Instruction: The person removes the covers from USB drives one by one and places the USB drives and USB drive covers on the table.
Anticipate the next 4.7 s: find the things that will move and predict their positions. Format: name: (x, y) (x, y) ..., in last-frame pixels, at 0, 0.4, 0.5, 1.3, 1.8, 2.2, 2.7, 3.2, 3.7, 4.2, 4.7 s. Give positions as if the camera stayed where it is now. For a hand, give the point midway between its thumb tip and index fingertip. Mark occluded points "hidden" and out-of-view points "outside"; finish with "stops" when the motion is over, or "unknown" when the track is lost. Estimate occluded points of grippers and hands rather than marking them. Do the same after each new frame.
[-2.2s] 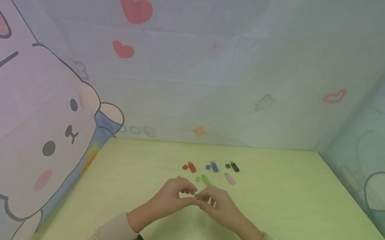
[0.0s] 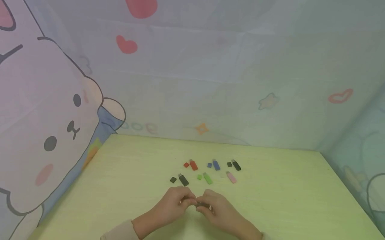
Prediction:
gray USB drive: (201, 205) (201, 191) (201, 187) (200, 185) (198, 190) (196, 194) stops
clear USB drive cover: hidden (190, 188) (190, 186) (188, 183) (188, 188) (189, 192) stops
left hand: (195, 198) (191, 184) (190, 182) (189, 179) (189, 184) (189, 187) (189, 190) (188, 189) (188, 189) (188, 188) (181, 179)
right hand: (193, 201) (195, 190) (196, 186) (196, 176) (194, 181) (193, 185) (193, 186) (193, 187) (193, 187) (194, 187) (193, 176)

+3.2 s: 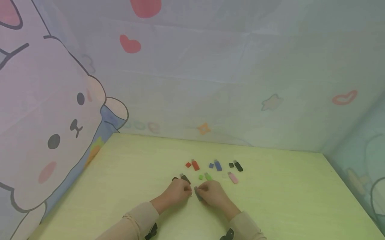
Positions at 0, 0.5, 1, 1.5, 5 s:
left hand: (190, 189) (190, 188) (190, 187) (184, 178) unknown
right hand: (195, 186) (195, 186) (196, 186) (195, 176) outside

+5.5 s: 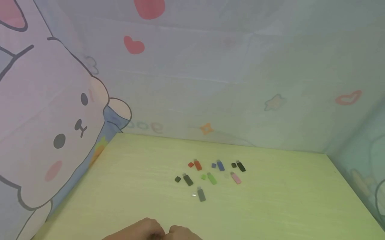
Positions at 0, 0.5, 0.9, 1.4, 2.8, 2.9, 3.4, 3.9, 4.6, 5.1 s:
purple USB drive: hidden (179, 223) (196, 207) (212, 207) (221, 212) (221, 212) (221, 214) (223, 208) (232, 181) (230, 178)
clear USB drive cover: hidden (170, 221) (188, 205) (203, 204) (213, 212) (213, 212) (212, 213) (212, 205) (212, 185) (215, 181)
left hand: (167, 236) (175, 216) (191, 201) (206, 201) (216, 210) (216, 211) (215, 211) (214, 202) (213, 182) (215, 177)
right hand: outside (178, 221) (195, 206) (208, 204) (212, 210) (212, 210) (211, 212) (216, 204) (226, 179) (225, 175)

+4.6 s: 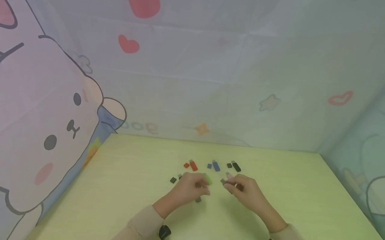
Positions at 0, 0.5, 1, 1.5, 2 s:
purple USB drive: (227, 183) (225, 181) (223, 183) (221, 189) hidden

